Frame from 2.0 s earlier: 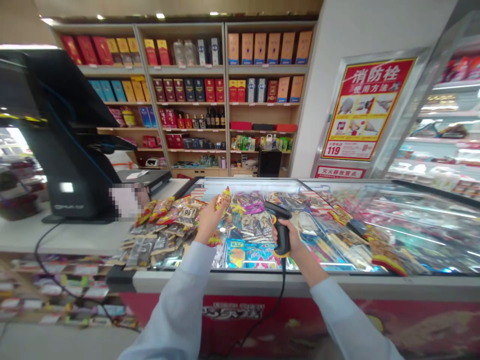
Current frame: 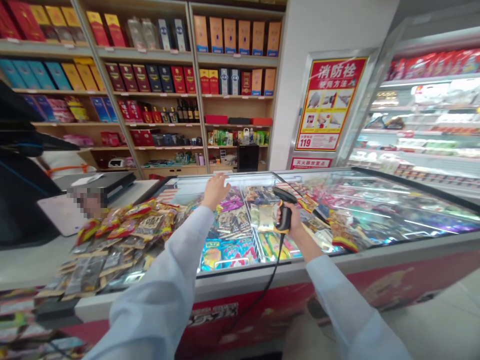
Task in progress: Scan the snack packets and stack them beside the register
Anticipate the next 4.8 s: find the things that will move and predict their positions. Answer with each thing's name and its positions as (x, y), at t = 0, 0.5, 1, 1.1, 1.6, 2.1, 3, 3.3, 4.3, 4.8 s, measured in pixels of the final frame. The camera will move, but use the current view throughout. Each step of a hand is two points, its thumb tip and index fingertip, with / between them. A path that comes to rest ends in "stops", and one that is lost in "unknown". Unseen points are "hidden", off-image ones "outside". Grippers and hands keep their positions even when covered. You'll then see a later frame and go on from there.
black and yellow barcode scanner: (286, 209) (304, 208) (302, 208) (301, 209) (306, 206) (253, 212) (237, 217) (238, 217) (232, 213) (194, 225)
clear packet of dark snacks: hidden (257, 189) (259, 190) (259, 189) (260, 185) (208, 196) (204, 199) (205, 200) (177, 191) (135, 214)
left hand: (228, 184)/(229, 178) (255, 185)/(255, 180) (258, 191)/(255, 186) (259, 191)/(256, 185) (259, 190)/(260, 178) (209, 202)/(207, 192) (205, 205)/(203, 196) (205, 205)/(201, 197) (183, 194)/(175, 182) (139, 215)/(135, 207)
right hand: (284, 203)/(283, 209) (302, 201)/(302, 206) (301, 201)/(299, 205) (301, 201)/(299, 205) (305, 198)/(304, 203) (251, 205)/(249, 213) (236, 210)/(231, 215) (236, 210)/(231, 216) (230, 207)/(227, 216) (194, 219)/(187, 225)

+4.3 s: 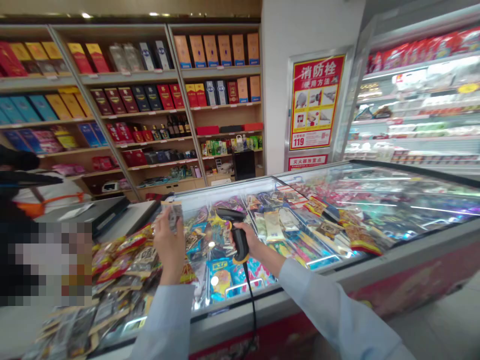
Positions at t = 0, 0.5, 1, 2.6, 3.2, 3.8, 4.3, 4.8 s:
black and yellow barcode scanner: (237, 231) (197, 251) (198, 254) hidden (323, 206) (322, 206) (304, 203) (244, 225)
clear packet of dark snacks: (173, 215) (127, 248) (143, 242) hidden hidden hidden hidden hidden
clear packet of dark snacks: hidden hidden hidden (284, 194) (284, 194) (285, 194) (253, 205) (204, 222)
left hand: (180, 218)/(170, 206) (133, 249)/(128, 239) (157, 242)/(151, 233) (279, 190)/(276, 184) (285, 197)/(281, 193) (282, 203)/(275, 188) unknown
right hand: (235, 224)/(232, 235) (195, 243)/(189, 251) (198, 246)/(192, 256) unknown

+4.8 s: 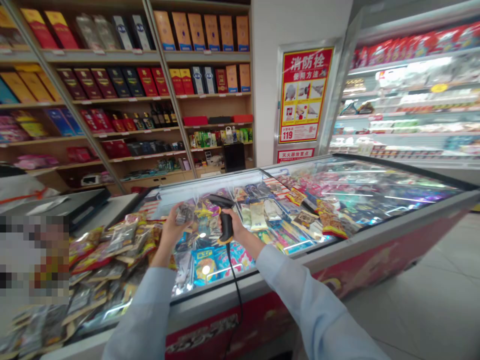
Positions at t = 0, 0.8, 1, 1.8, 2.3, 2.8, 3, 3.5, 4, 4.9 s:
black and yellow barcode scanner: (225, 216) (221, 227) (221, 226) (179, 230) (173, 241) (174, 238) (183, 224) (296, 186) (330, 198) (328, 202)
clear packet of dark snacks: (185, 213) (185, 214) (185, 212) (109, 215) (114, 236) (118, 233) (114, 237) hidden hidden hidden
left hand: (192, 221)/(183, 204) (191, 223)/(175, 207) (192, 222)/(174, 207) (127, 219)/(103, 206) (123, 246)/(117, 233) (120, 245)/(118, 233) (117, 239)/(118, 232) (230, 192)/(230, 183) (272, 190)/(273, 186) (280, 190)/(275, 181)
right hand: (224, 210)/(222, 219) (218, 221)/(213, 225) (219, 221)/(214, 226) (177, 221)/(172, 230) (174, 229)/(166, 240) (173, 229)/(166, 238) (182, 217)/(177, 221) (295, 176)/(291, 186) (332, 191)/(326, 195) (326, 194)/(322, 200)

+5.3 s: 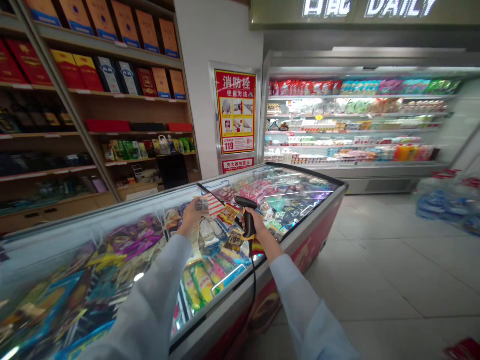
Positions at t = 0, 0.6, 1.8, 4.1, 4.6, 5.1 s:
black and yellow barcode scanner: (248, 215) (161, 247) (90, 313) outside (88, 309) (164, 253)
right hand: (246, 208)/(244, 214) (156, 234)/(152, 244) (74, 302)/(85, 309) outside unknown

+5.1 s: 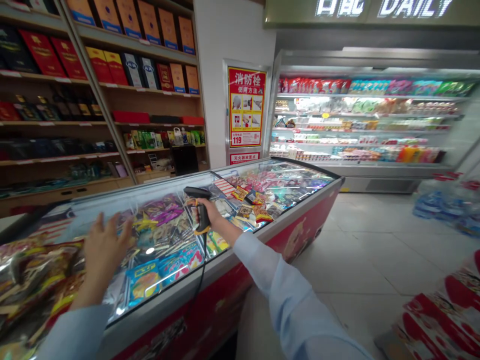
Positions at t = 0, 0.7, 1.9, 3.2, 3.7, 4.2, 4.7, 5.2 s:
black and yellow barcode scanner: (201, 207) (268, 202) (261, 204) (193, 235) (193, 236) (174, 229) (112, 264) (114, 267)
gold-edged packet of dark snacks: (245, 212) (247, 213) (225, 205) (136, 225) (137, 223) (74, 246) outside outside
right hand: (197, 198)/(196, 206) (267, 196)/(266, 204) (260, 198)/(258, 203) (190, 224)/(186, 238) (190, 223)/(188, 236) (172, 219)/(169, 230) (110, 249)/(104, 265) (113, 253)/(106, 271)

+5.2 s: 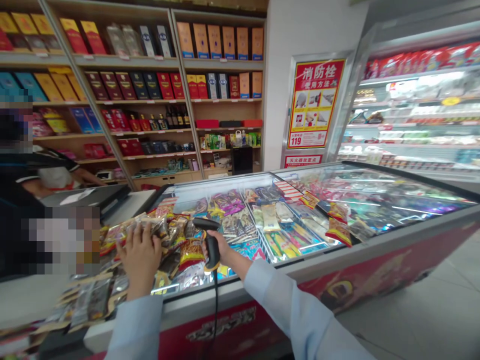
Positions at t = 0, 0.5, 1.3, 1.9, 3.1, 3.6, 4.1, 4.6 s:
black and yellow barcode scanner: (210, 241) (210, 240) (211, 240) (243, 222) (369, 214) (366, 215) (352, 205) (286, 217)
yellow and red snack packet: (309, 201) (309, 201) (309, 201) (309, 201) (311, 198) (308, 198) (287, 191) (230, 205)
left hand: (156, 236)/(150, 222) (157, 238)/(150, 224) (172, 253)/(155, 240) (175, 260)/(159, 247) (318, 205)/(317, 199) (309, 201)/(314, 196) (286, 196)/(286, 190) (231, 209)/(226, 202)
right hand: (209, 230)/(205, 242) (209, 230)/(206, 244) (210, 229)/(207, 241) (241, 214)/(239, 223) (362, 208)/(362, 210) (360, 210)/(359, 211) (347, 201)/(346, 204) (281, 213)/(281, 216)

